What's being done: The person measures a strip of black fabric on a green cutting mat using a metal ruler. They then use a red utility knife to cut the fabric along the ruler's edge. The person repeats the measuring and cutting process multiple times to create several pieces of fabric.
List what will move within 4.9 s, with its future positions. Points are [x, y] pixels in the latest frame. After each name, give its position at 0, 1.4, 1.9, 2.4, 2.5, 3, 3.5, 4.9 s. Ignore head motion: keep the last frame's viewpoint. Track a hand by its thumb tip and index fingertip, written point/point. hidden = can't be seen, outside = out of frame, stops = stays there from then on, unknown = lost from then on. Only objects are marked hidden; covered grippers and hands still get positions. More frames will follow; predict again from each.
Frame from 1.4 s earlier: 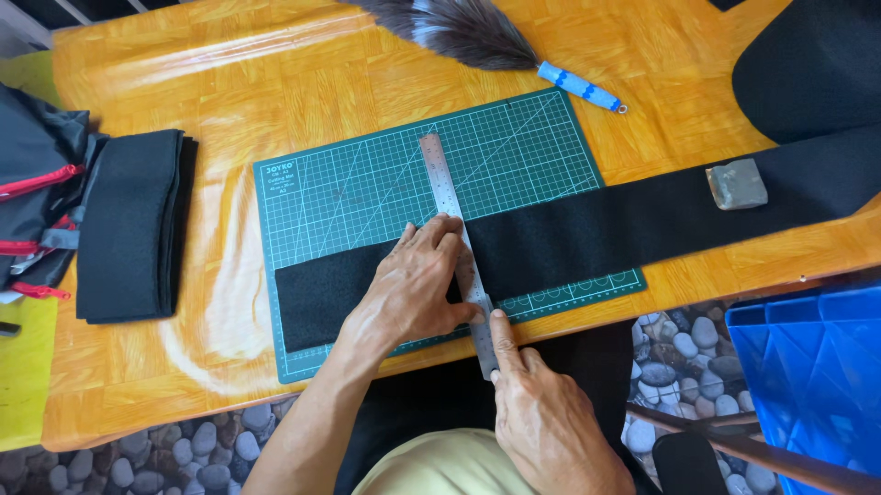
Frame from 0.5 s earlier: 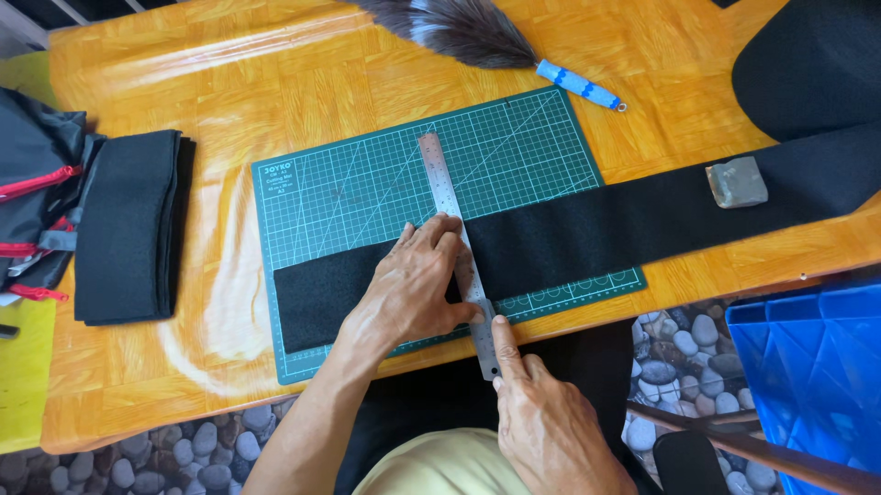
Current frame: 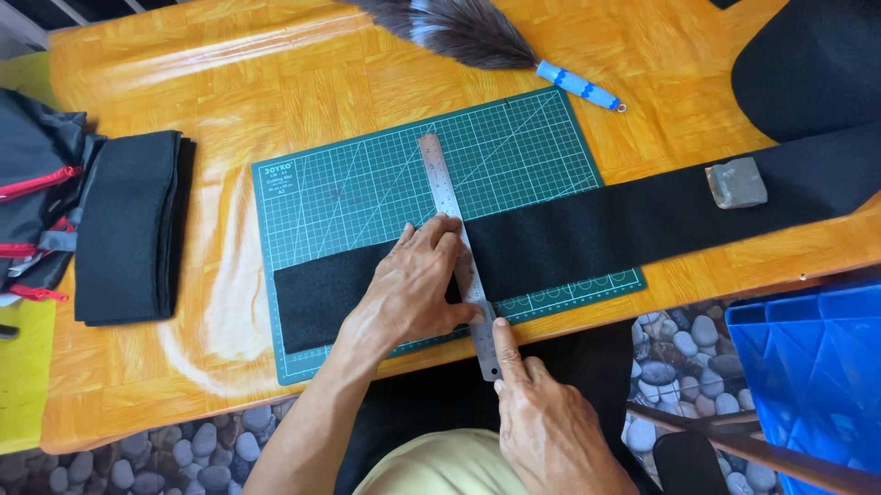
red utility knife: [501, 344] [530, 261] [528, 263] [527, 270] [527, 271] [528, 272] [528, 273] [527, 263]
right hand: [495, 390]/[498, 316] [487, 313]/[535, 249] [487, 314]/[535, 249] [486, 318]/[533, 254] [485, 318]/[535, 255] [485, 322]/[537, 257] [484, 322]/[535, 256] [489, 315]/[530, 247]

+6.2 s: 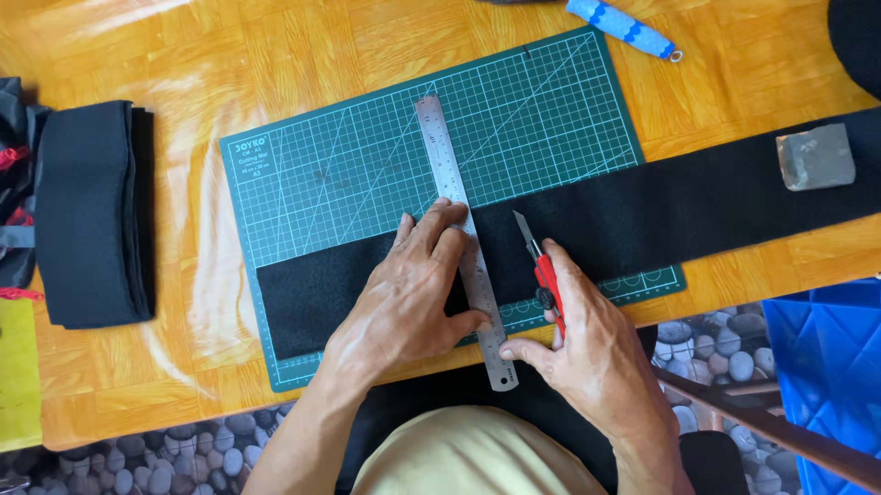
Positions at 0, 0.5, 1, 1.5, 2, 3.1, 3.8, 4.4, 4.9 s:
red utility knife: [544, 272] [546, 260] [492, 255] [480, 256] [475, 272] [478, 275] [479, 282] [479, 285] [483, 297]
right hand: [503, 353]/[549, 243] [524, 302]/[551, 219] [488, 294]/[492, 217] [476, 291]/[479, 217] [485, 300]/[479, 225] [477, 308]/[481, 239] [479, 306]/[483, 241] [479, 314]/[484, 248] [484, 324]/[488, 258]

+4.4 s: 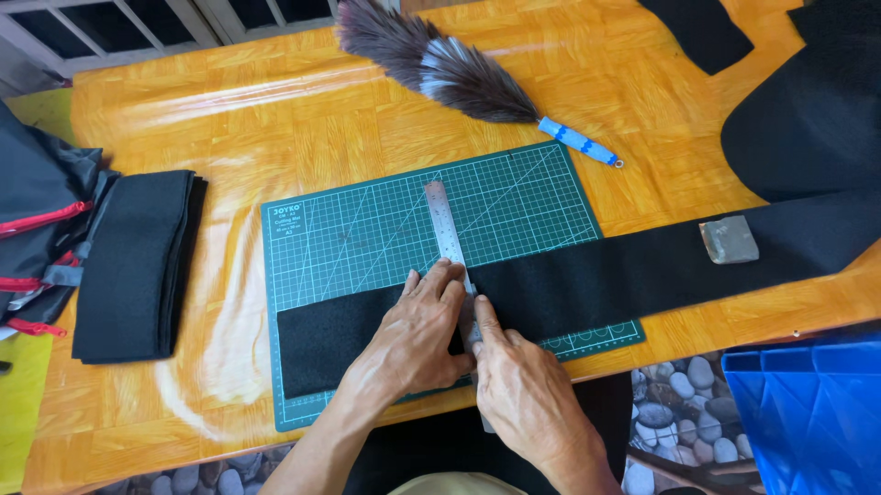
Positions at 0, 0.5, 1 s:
red utility knife: [475, 326] [478, 336] [481, 346]
right hand: [475, 349]/[479, 296] [478, 358]/[482, 304] [479, 370]/[483, 314]

